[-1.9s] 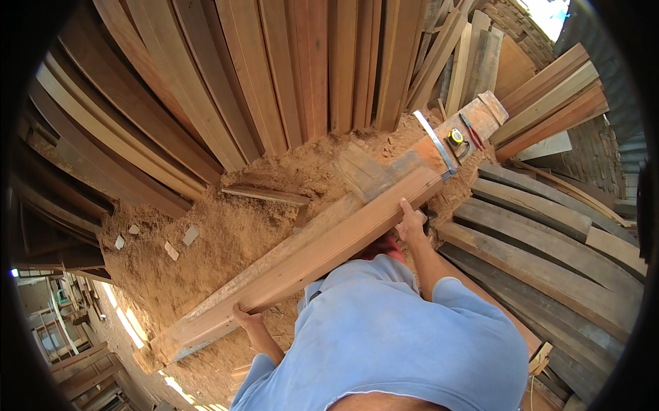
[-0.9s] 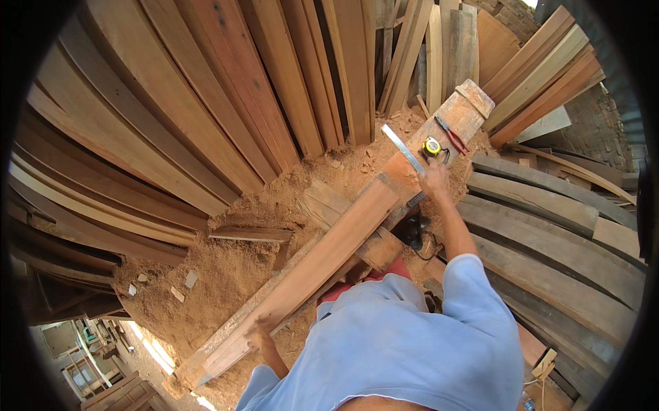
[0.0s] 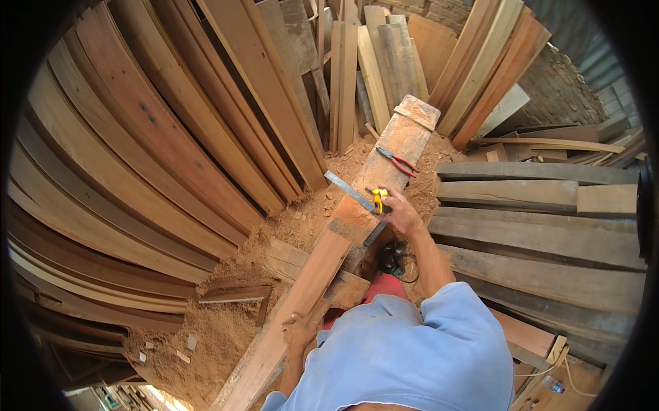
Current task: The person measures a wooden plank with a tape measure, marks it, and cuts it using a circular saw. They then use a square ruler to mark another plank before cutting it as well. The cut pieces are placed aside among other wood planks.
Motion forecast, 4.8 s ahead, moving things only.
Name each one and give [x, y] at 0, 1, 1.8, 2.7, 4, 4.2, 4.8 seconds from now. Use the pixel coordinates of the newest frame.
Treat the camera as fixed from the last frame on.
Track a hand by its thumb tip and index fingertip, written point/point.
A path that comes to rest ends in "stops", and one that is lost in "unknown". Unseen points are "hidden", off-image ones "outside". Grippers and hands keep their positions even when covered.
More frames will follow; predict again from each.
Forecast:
yellow tape measure: [380, 198] [329, 322] [265, 366] [356, 222] [348, 287] [342, 289] [379, 194]
left hand: [316, 324]/[292, 314] [232, 395]/[229, 390] [256, 375]/[258, 374] [264, 363]/[266, 361] [262, 352]/[260, 348] [291, 316]/[291, 313] [302, 318]/[307, 317]
right hand: [383, 198]/[377, 188] [342, 311]/[330, 302] [267, 375]/[262, 364] [362, 223]/[350, 217] [358, 291]/[348, 288] [351, 295]/[341, 287] [377, 194]/[380, 188]

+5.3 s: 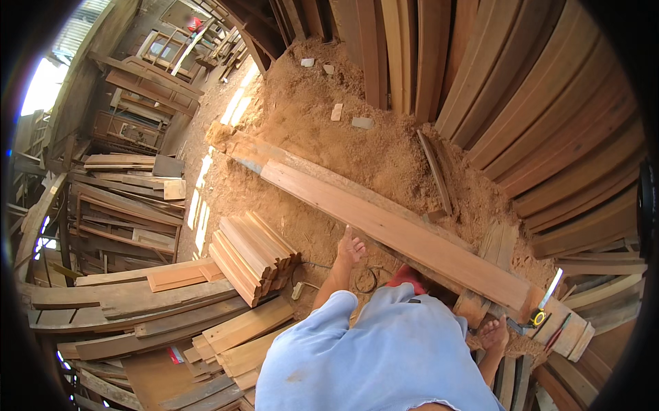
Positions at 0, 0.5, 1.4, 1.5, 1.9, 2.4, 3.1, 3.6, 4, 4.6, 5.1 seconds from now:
smooth light reddish wooden plank: [391, 231] [394, 231] [433, 242] [444, 243] [480, 310] [442, 399] outside outside outside outside outside
left hand: [348, 226]/[352, 234] [341, 205]/[345, 210] [324, 180]/[342, 181] [331, 174]/[351, 173] [403, 170]/[430, 161] [540, 316]/[542, 331] [536, 408]/outside [536, 403]/outside [544, 410]/outside outside outside
right hand: [505, 315]/[497, 325] [473, 275]/[462, 277] [483, 293]/[484, 286] [492, 305]/[496, 295] outside/[494, 400] outside outside unknown

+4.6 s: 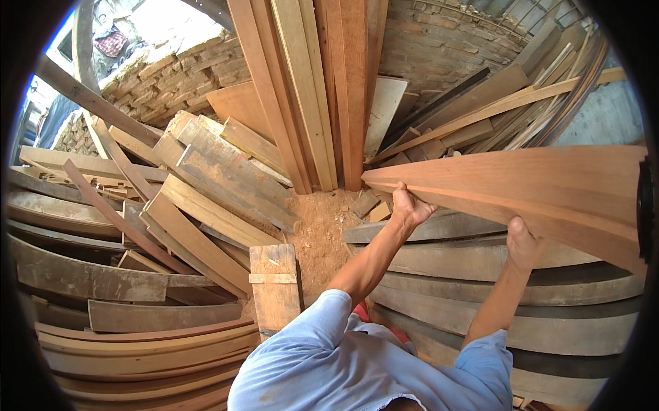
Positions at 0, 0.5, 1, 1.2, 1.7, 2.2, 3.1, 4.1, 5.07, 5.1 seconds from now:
smooth light reddish wooden plank: [489, 190] [429, 143] [404, 81] [398, 88] stops
left hand: [404, 178]/[427, 171] [376, 153]/[393, 149] [332, 247]/[342, 248] [336, 265]/[340, 267] [337, 266]/[341, 263] [315, 296]/[308, 289] [308, 384]/[290, 388] [318, 387]/[306, 385] outside outside
right hand: [513, 222]/[536, 189] [409, 165]/[416, 150] [406, 89]/[417, 82] [381, 115]/[383, 108] [364, 281]/[365, 274] [390, 309]/[391, 301] [416, 351]/[416, 343] [334, 392]/[331, 384] [309, 398]/[308, 389] [308, 399]/[307, 389]

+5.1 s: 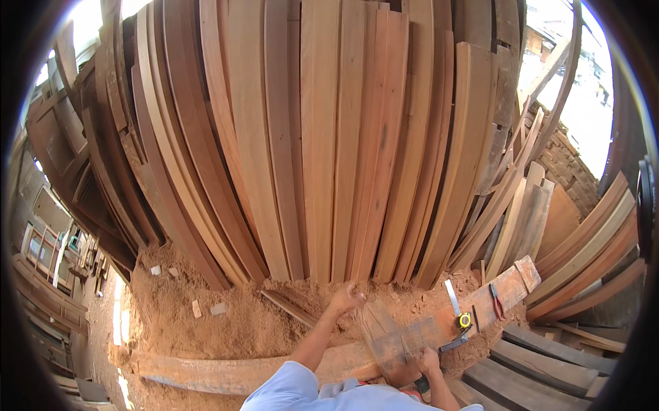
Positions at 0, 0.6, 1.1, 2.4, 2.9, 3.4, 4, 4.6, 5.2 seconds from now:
reddish wooden plank with dark knots: [381, 142] [381, 142] [390, 136] [457, 155] [450, 246] [459, 297] [474, 289] [460, 314] [381, 354]
left hand: [362, 294]/[353, 281] [354, 167]/[327, 137] [361, 169]/[334, 138] [349, 183]/[333, 145] [374, 300]/[366, 268] [384, 293]/[392, 275] [387, 295]/[397, 284] [349, 312]/[346, 311] [287, 349]/[283, 360]
right hand: [414, 354]/[420, 350] [423, 289]/[435, 278] [389, 158]/[413, 148] [466, 187]/[470, 164] [509, 267]/[508, 227] [493, 295]/[488, 271] [565, 326]/[563, 271] [531, 311]/[520, 301] [417, 340]/[408, 339]

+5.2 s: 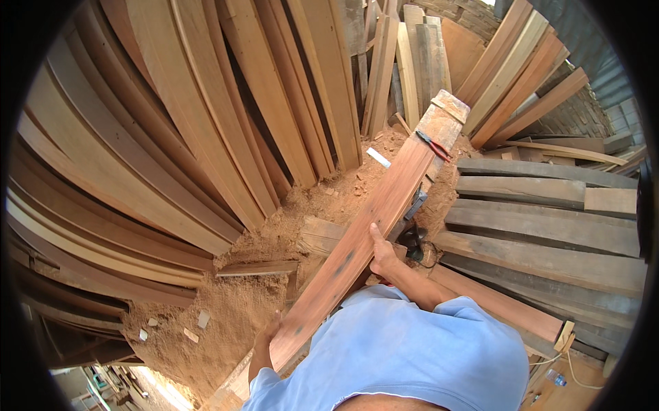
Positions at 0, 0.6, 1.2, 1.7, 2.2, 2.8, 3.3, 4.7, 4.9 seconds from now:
reddish wooden plank with dark knots: [350, 257] [345, 269] [336, 278] [325, 267] [313, 282] [302, 294] [299, 305] [297, 350] [297, 353]
left hand: [274, 310]/[280, 320] [284, 316]/[285, 325] [286, 316]/[284, 321] [281, 306]/[279, 309] [299, 308]/[277, 305] [327, 302]/[306, 297] [283, 328]/[292, 322] [286, 368]/[281, 348] [287, 372]/[282, 349]
right hand: [372, 226]/[364, 228] [365, 238]/[366, 244] [361, 246]/[367, 251] [348, 242]/[359, 240] [354, 248]/[361, 239] [353, 243]/[333, 222] [365, 242]/[347, 220] [346, 315]/[343, 300] [364, 329]/[358, 307]

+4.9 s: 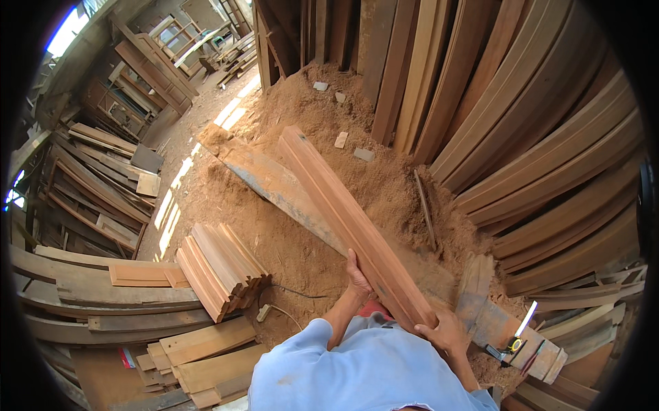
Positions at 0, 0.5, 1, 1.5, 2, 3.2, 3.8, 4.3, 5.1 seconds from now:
reddish wooden plank with dark knots: [376, 262] [386, 251] [408, 239] [474, 322] [438, 295] [419, 278] [416, 272] [414, 268] [398, 271]
left hand: [348, 250]/[368, 243] [362, 273]/[396, 257] [362, 286]/[406, 253] [439, 319]/[444, 302] [427, 289]/[420, 286] [382, 266]/[405, 253] [371, 247]/[381, 240] [394, 235]/[384, 232] [383, 243]/[377, 240]
right hand: [418, 329]/[433, 319] [421, 360]/[438, 351] [424, 366]/[452, 321] [455, 338]/[455, 320] [432, 302]/[425, 296] [430, 287]/[415, 287] [448, 298]/[438, 305] [442, 290]/[439, 291] [434, 298]/[427, 301]

